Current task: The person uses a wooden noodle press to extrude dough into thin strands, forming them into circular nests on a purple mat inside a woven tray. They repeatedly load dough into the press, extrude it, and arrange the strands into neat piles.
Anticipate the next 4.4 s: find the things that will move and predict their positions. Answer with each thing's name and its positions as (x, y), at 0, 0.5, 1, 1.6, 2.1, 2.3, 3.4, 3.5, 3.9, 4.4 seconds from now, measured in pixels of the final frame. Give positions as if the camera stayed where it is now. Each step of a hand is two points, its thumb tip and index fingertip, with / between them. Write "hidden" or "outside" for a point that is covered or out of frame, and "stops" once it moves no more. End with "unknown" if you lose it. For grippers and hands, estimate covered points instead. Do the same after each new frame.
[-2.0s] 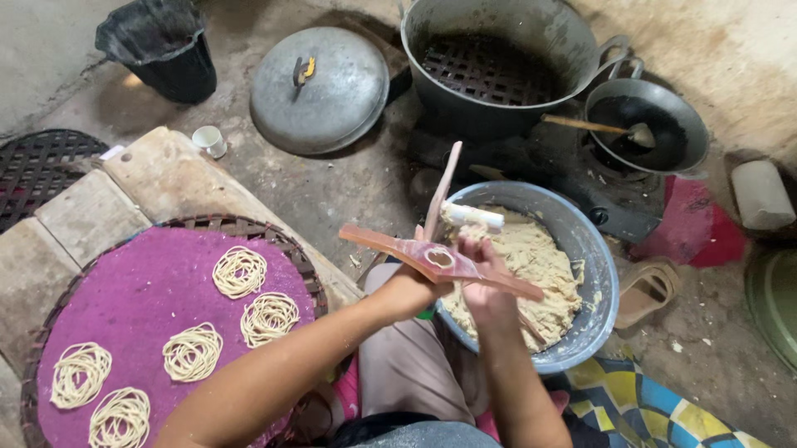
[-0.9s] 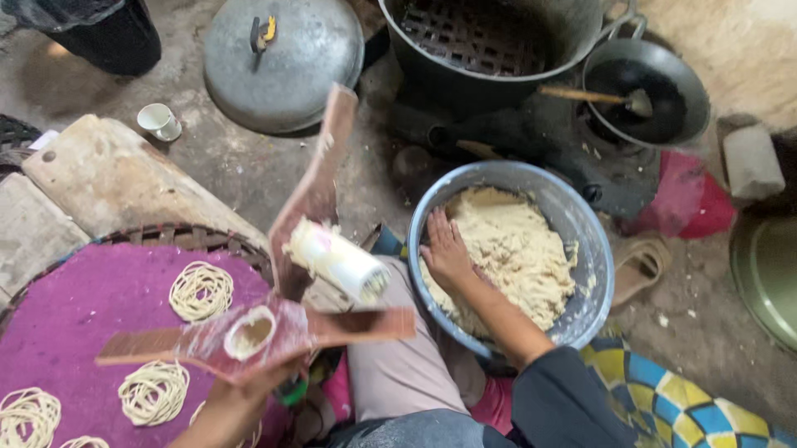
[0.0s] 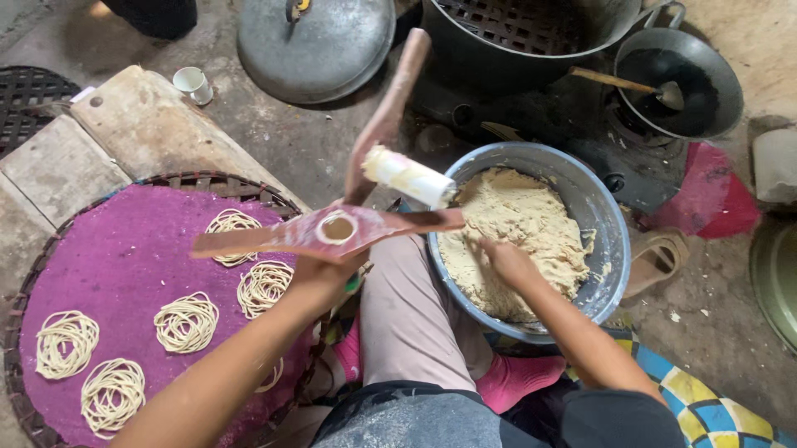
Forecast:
wooden noodle press: (346, 214) (467, 187) (478, 237) (470, 209) (483, 223) (491, 227) (468, 163) (425, 136) (361, 339) outside
thin wooden dough stick: (476, 244) (549, 273) (539, 275) (555, 272) (567, 285) (576, 282) (490, 253) (492, 241) (456, 270) (414, 303)
left hand: (365, 249)/(362, 232) (477, 212)/(464, 191) (482, 267)/(489, 240) (467, 241)/(475, 199) (479, 252)/(492, 223) (483, 255)/(498, 217) (463, 185)/(440, 117) (431, 165)/(411, 129) (354, 389)/(378, 354) outside
right hand: (479, 253)/(470, 239) (582, 301)/(557, 295) (556, 282)/(550, 276) (599, 296)/(599, 283) (609, 305)/(598, 285) (601, 295)/(599, 281) (495, 281)/(496, 251) (501, 283)/(500, 254) (447, 315)/(439, 208) outside

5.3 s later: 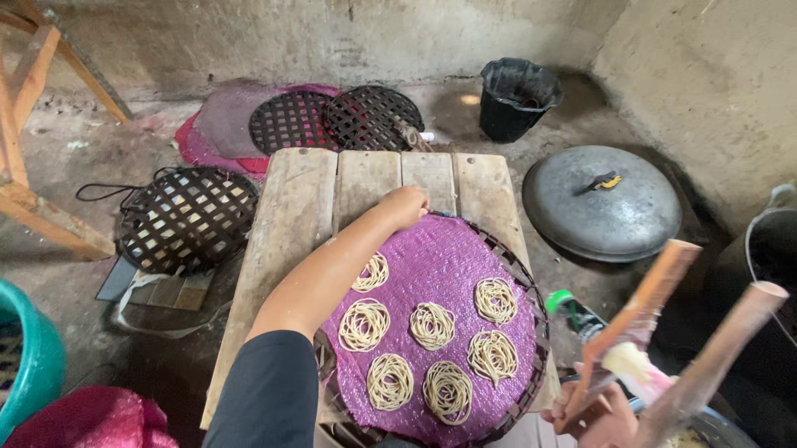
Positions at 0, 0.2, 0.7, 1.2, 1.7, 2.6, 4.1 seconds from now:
wooden noodle press: (635, 361) (642, 356) (586, 338) (419, 366) (394, 354) (399, 325) (402, 271)
woven tray lined with a purple mat: (432, 330) (423, 320) (400, 280) (413, 319) stops
left hand: (433, 210)/(431, 208) (420, 196)/(420, 197) (294, 302)/(275, 263) (257, 331)/(330, 282) (272, 289)/(297, 289) (267, 267)/(301, 268) (295, 224)/(322, 229)
right hand: (605, 378)/(577, 362) (613, 383)/(587, 359) (570, 433)/(544, 351) (494, 405)/(442, 401) (455, 365)/(472, 405) (455, 342)/(483, 372) (438, 276)/(462, 317)

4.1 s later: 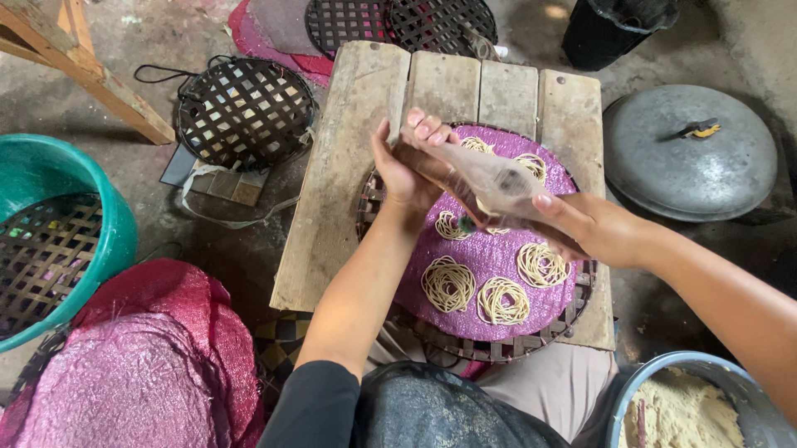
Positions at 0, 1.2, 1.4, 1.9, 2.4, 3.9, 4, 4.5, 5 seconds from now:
wooden noodle press: (492, 184) (528, 157) (528, 157) (429, 203) (402, 192) (550, 178) (621, 186) (712, 289) (769, 333)
round shiny pink mat: (124, 392) (124, 392) (124, 392) (124, 392) (124, 392) (124, 392) (124, 392) (108, 408) (126, 395)
left hand: (381, 118)/(410, 126) (442, 171)/(456, 169) (426, 201)/(428, 178) (288, 136)/(327, 157) (260, 135)/(305, 157) (361, 228)/(384, 192) (304, 220)/(310, 179) (192, 354)/(175, 371) (193, 361)/(169, 375)
right hand: (535, 194)/(544, 243) (580, 182)/(551, 196) (581, 185)/(557, 209) (474, 203)/(497, 245) (449, 197)/(458, 221) (604, 233)/(559, 242) (656, 263)/(591, 267) (718, 355)/(656, 318) (761, 397)/(686, 350)

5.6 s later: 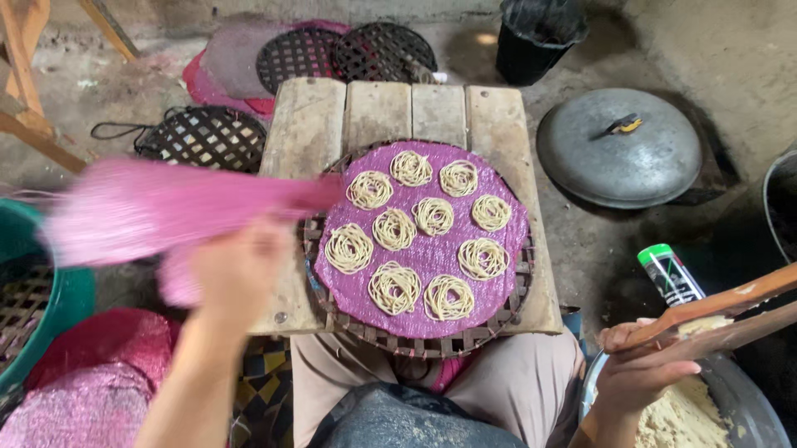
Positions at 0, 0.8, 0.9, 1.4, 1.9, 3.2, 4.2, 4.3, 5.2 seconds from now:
wooden noodle press: (704, 321) (682, 317) (655, 302) (470, 398) (394, 250) (630, 377) (582, 297) (607, 298) (725, 435)
thin wooden dough stick: hidden hidden hidden hidden hidden outside (663, 423) (675, 419) outside
round shiny pink mat: (187, 218) (424, 236) (423, 236) (421, 246) stops
left hand: (284, 233)/(281, 239) (473, 331)/(482, 289) (479, 343)/(488, 289) (438, 408)/(446, 391) (346, 252)/(374, 248) (615, 414)/(611, 363) (558, 346)/(583, 346) (589, 340)/(604, 335) outside/(766, 439)
right hand: (703, 379)/(639, 335) (676, 374)/(617, 352) (619, 361)/(603, 342) (541, 430)/(528, 378) (561, 290)/(562, 265) (700, 416)/(703, 403) outside/(669, 431) (693, 443)/(682, 423) outside

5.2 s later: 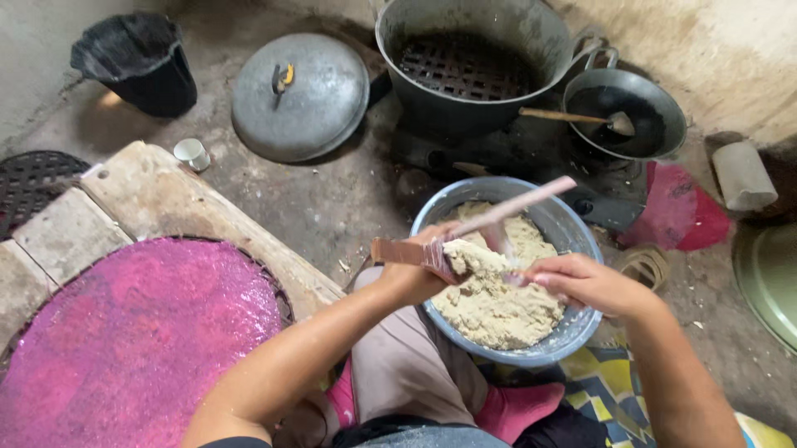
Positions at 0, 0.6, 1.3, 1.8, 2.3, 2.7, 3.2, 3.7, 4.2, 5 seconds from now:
wooden noodle press: (448, 246) (425, 234) (442, 233) (451, 208) (445, 198) (458, 236) (432, 239) (434, 234) (435, 195) (297, 321)
thin wooden dough stick: (523, 276) (512, 242) (528, 245) (486, 232) (477, 266) (474, 249) (509, 254) (501, 248) (469, 228) hidden
left hand: (469, 272)/(464, 224) (445, 259)/(438, 214) (456, 261)/(454, 210) (456, 223)/(453, 181) (446, 220)/(419, 165) (449, 260)/(452, 209) (436, 268)/(442, 221) (432, 263)/(435, 215) (437, 227)/(416, 161) (304, 384)/(322, 340)
right hand: (537, 281)/(522, 284) (521, 249)/(515, 240) (502, 253)/(481, 236) (494, 268)/(489, 232) (486, 287)/(484, 260) (491, 269)/(495, 266) (507, 262)/(491, 253) (503, 254)/(487, 240) (488, 254)/(480, 232) (365, 231)/(319, 175)

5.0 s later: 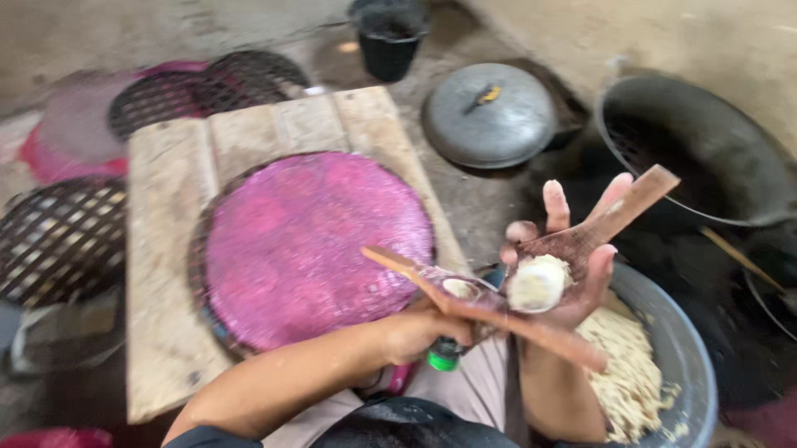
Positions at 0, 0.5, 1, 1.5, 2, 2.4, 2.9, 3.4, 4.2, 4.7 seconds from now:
wooden noodle press: (498, 292) (311, 324) (272, 240) (268, 223) (257, 222) (267, 221) (275, 208) (344, 194) (302, 204) (207, 190)
woven tray lined with a purple mat: (314, 259) (314, 259) (314, 259) (314, 259) (314, 259) (314, 259) (314, 259) (303, 233) stops
left hand: (469, 341)/(495, 319) (336, 336)/(325, 314) (33, 304)/(94, 162) (61, 234)/(94, 194) (90, 208)/(116, 196) (96, 214)/(126, 201) (213, 231)/(249, 225) (236, 320)/(228, 303) (131, 225)/(162, 186) (40, 178)/(77, 160)
right hand: (622, 261)/(592, 199) (329, 331)/(305, 291) (407, 212)/(377, 250) (361, 195)/(371, 221) (319, 203)/(350, 238) (335, 211)/(361, 247) (321, 195)/(322, 218) (405, 187)/(392, 198) (355, 198)/(334, 226) (255, 183)/(299, 222)

